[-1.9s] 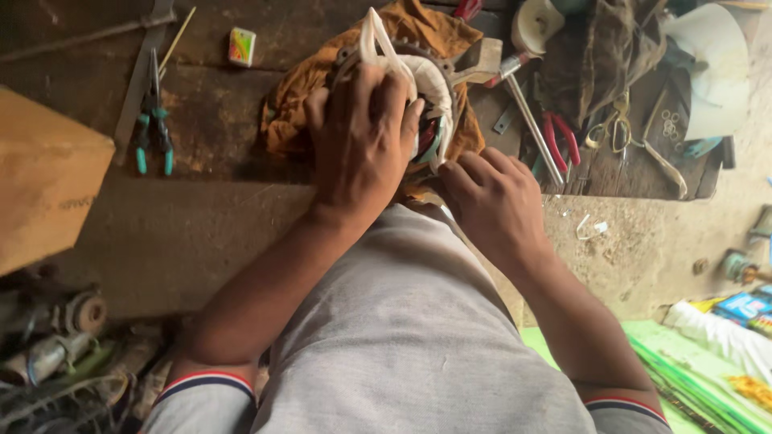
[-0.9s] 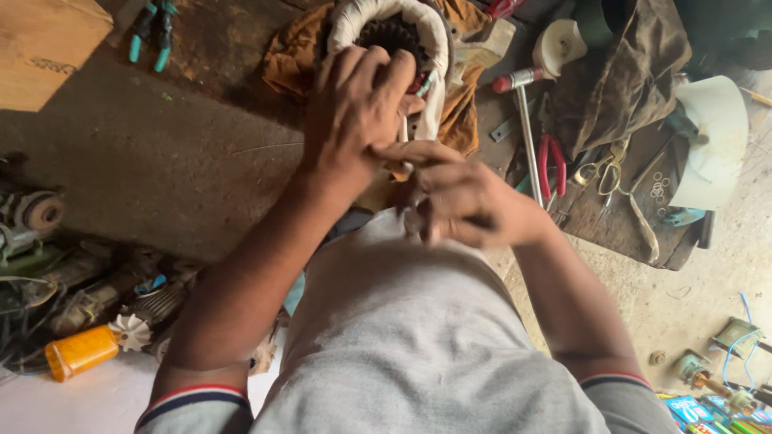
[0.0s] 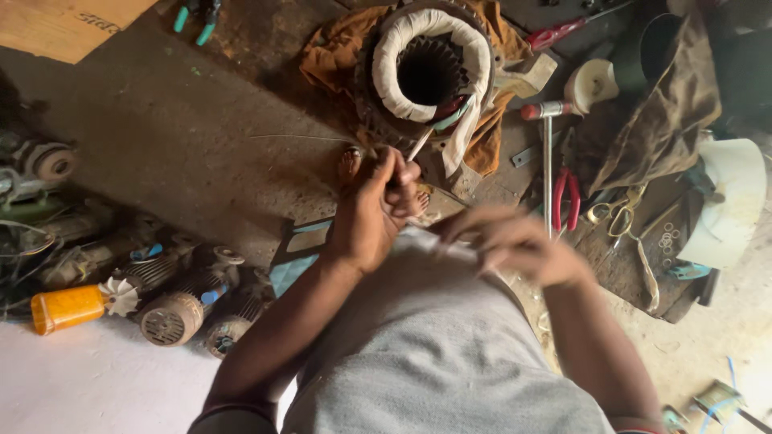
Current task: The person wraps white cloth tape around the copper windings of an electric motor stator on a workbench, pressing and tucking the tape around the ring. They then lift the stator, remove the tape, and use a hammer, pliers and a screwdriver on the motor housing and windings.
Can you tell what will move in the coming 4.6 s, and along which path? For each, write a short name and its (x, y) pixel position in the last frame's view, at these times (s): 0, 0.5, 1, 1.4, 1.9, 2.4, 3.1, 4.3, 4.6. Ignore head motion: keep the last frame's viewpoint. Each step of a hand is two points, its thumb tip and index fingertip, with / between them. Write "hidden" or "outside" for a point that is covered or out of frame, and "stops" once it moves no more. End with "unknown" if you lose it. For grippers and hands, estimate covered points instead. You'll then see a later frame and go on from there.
white cloth tape strip: (417, 147) (413, 153) (413, 154) (407, 163) (409, 167) (406, 172) (396, 145) (388, 133) (407, 164)
red-tipped hammer with steel handle: (548, 157) (564, 134) (606, 266) (475, 192) outside (511, 77) (562, 127) (533, 112) (533, 112)
left hand: (387, 148)/(401, 169) (380, 128)/(392, 156) (385, 131)/(392, 156) (383, 141)/(386, 163) (386, 145)/(389, 174) (383, 148)/(388, 174) (364, 124)/(330, 87) (355, 128)/(351, 129) (367, 219)/(393, 223)
right hand: (494, 251)/(479, 267) (567, 161)/(575, 127) (533, 203)/(534, 194) (521, 188)/(490, 193) (547, 70)/(513, 42) (547, 108)/(509, 69) (563, 151)/(570, 124) (418, 65)/outside (389, 195)/(382, 171)

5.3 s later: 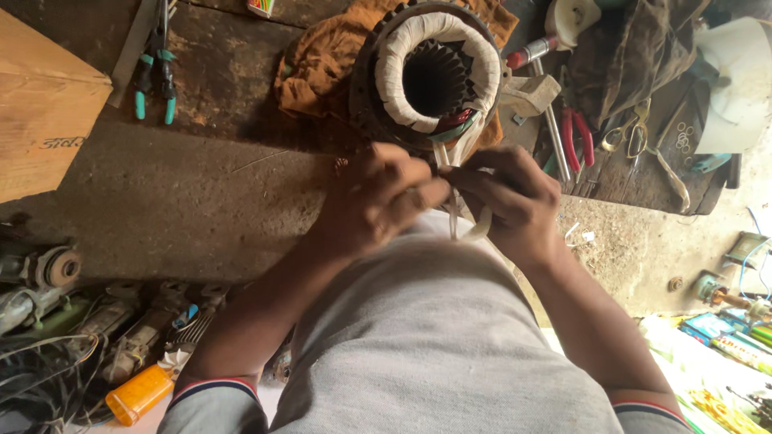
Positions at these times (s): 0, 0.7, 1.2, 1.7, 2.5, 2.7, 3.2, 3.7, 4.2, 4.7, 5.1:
white cloth tape strip: (456, 199) (470, 171) (470, 147) (476, 206) (463, 166) (482, 150) (443, 150) (446, 156) (448, 147) (457, 151) (483, 84)
thin wire threading needle: (259, 158) (259, 158) hidden hidden hidden hidden (485, 139) (471, 175) (364, 164) (256, 153) (256, 153)
left hand: (441, 192)/(449, 180) (441, 153)/(437, 142) (446, 123)/(441, 116) (427, 121)/(439, 119) (427, 118)/(440, 119) (432, 114)/(439, 112) (436, 133)/(442, 129) (443, 159)/(433, 153) (445, 160)/(430, 157) (439, 131)/(441, 117) (425, 117)/(439, 102)
right hand: (451, 184)/(450, 167) (465, 154)/(483, 137) (468, 132)/(485, 113) (518, 262)/(519, 257) (705, 219)/(719, 206) (652, 153)/(654, 132) (522, 96)/(521, 82) (490, 123)/(477, 96) (447, 124)/(434, 97) (440, 181)/(462, 128) (444, 245)/(454, 217)

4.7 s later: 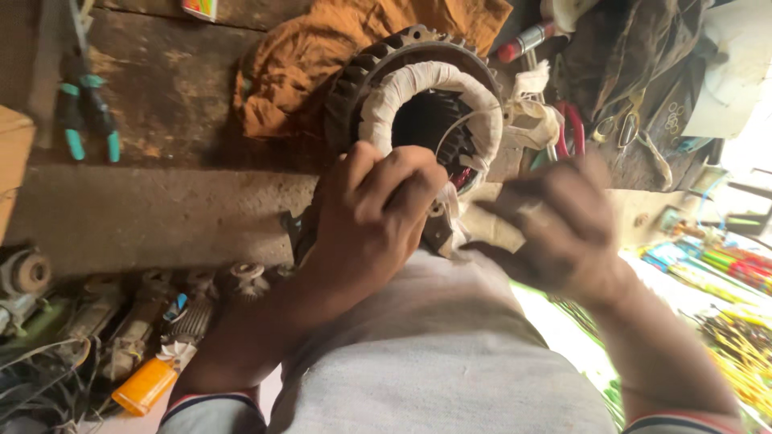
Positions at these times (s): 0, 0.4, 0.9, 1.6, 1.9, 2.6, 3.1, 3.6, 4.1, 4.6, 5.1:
white cloth tape strip: (456, 215) (484, 146) (502, 236) (433, 259) (434, 244) (434, 232) (413, 191) (416, 192) (416, 201) (410, 220) (411, 221)
red-tipped hammer with steel handle: (533, 66) (533, 66) (533, 66) (533, 66) (533, 66) (533, 66) (531, 65) (584, 249) (601, 193) (520, 129) (505, 147)
left hand: (433, 187)/(437, 178) (417, 172)/(435, 165) (451, 167)/(431, 157) (456, 171)/(445, 151) (450, 199)/(437, 173) (417, 240)/(422, 240) (355, 179)/(379, 212) (369, 175)/(390, 183) (375, 185)/(391, 179) (373, 199)/(391, 195) (374, 203)/(389, 205)
right hand: (438, 242)/(461, 195) (446, 314)/(457, 293) (520, 282)/(528, 261) (433, 303)/(436, 296) (415, 374)/(431, 346) (467, 368)/(470, 351) (535, 108)/(542, 77) (561, 233)/(541, 194) (568, 242)/(561, 208) (602, 214)/(596, 187) (608, 195)/(594, 164)

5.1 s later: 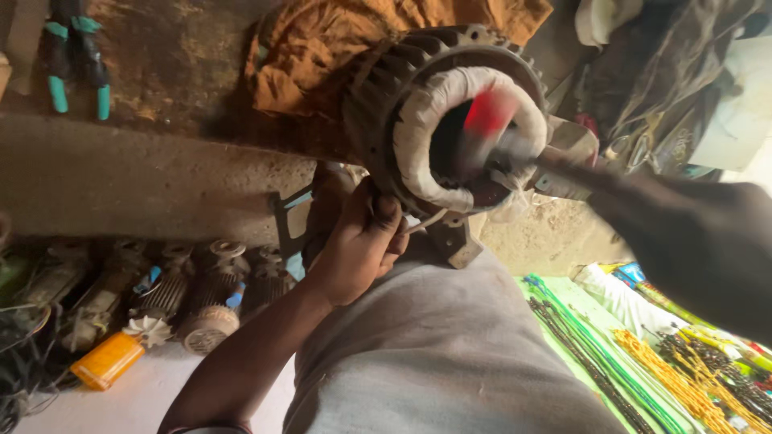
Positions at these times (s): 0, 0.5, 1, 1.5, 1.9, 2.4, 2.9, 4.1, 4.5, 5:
electric motor stator: (456, 130) (456, 130) (456, 130) (453, 106) (466, 130) stops
white cloth tape strip: (427, 221) (427, 212) (408, 181) (388, 158) (480, 291) (473, 279) (456, 262) (437, 256) (484, 223) (478, 185)
red-tipped hammer with steel handle: (537, 154) (681, 63) (568, 96) (561, 98) stops
left hand: (392, 197)/(404, 200) (388, 189)/(405, 194) (375, 166)/(328, 143) (358, 129)/(311, 95) (460, 338)/(485, 341) (453, 282)/(472, 273) (428, 228)/(441, 224) (428, 229)/(435, 222) (445, 212)/(448, 199) (460, 184)/(447, 148)
right hand: (640, 217)/(632, 184) (675, 161)/(677, 117) (614, 100)/(589, 72) (550, 170)/(553, 131) (500, 343)/(470, 323) (477, 280)/(509, 278) (461, 237)/(470, 235) (443, 222)/(444, 210) (485, 210)/(485, 215) (486, 169)/(498, 174)

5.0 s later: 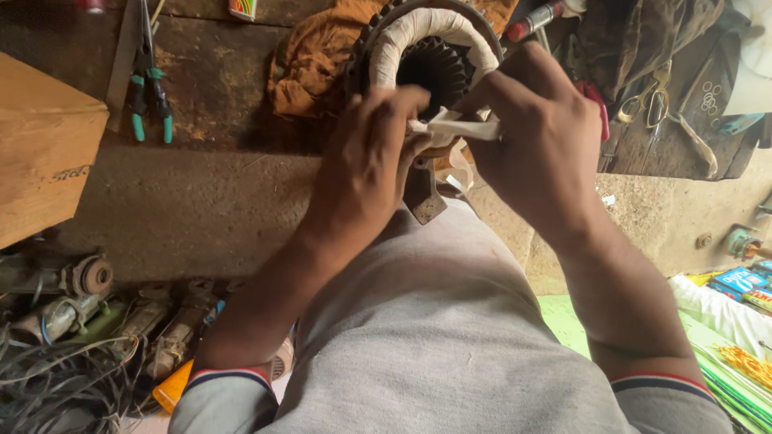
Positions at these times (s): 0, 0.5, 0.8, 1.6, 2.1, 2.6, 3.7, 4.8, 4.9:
electric motor stator: (431, 72) (429, 73) (437, 73) (434, 72) (422, 60) (419, 61) stops
white cloth tape strip: (456, 129) (486, 184) (485, 201) (464, 169) (443, 158) (445, 157) (451, 165) (443, 165) (446, 161)
thin wire threading needle: hidden hidden hidden hidden (521, 107) (482, 144) hidden hidden hidden
left hand: (440, 132)/(421, 100) (441, 128)/(444, 132) (440, 129)/(448, 127) (425, 121)/(431, 116) (455, 139)/(448, 128) (441, 150)/(445, 152) (451, 165)/(429, 167) (438, 143)/(429, 140) (447, 147)/(427, 142)
right hand: (462, 115)/(470, 114) (521, 215)/(524, 211) (559, 251)/(557, 249) (643, 116)/(677, 87) (507, 119)/(524, 106) (503, 105)/(496, 79) (445, 118)/(441, 109) (444, 111)/(444, 113) (436, 104)/(429, 102)

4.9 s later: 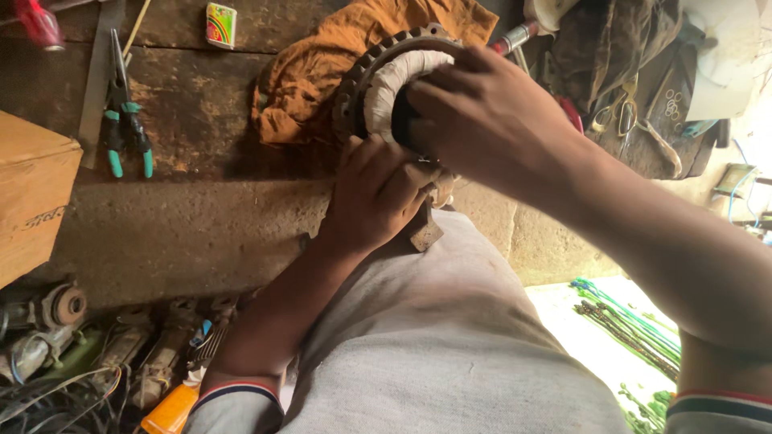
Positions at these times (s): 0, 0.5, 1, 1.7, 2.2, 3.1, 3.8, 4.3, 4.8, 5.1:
electric motor stator: (410, 102) (413, 104) (423, 108) (428, 115) (433, 117) (435, 122) (429, 118) stops
white cloth tape strip: (444, 190) (449, 183) (491, 137) (475, 178) (478, 160) (490, 149) (420, 159) (454, 245) (469, 224) (477, 209)
left hand: (444, 176)/(425, 174) (441, 172)/(431, 155) (439, 153)/(432, 141) (443, 161)/(438, 150) (452, 190)/(463, 174) (452, 135)/(433, 112) (444, 180)/(454, 106) (447, 172)/(429, 145) (455, 169)/(433, 142) (428, 185)/(431, 171)
right hand: (430, 135)/(423, 133) (445, 143)/(422, 136) (555, 147)/(586, 146) (514, 310)/(516, 296) (495, 175)/(481, 173) (528, 345)/(513, 306) (442, 213)/(448, 193) (466, 286)/(479, 286) (455, 340)/(469, 328) (489, 327)/(501, 309)

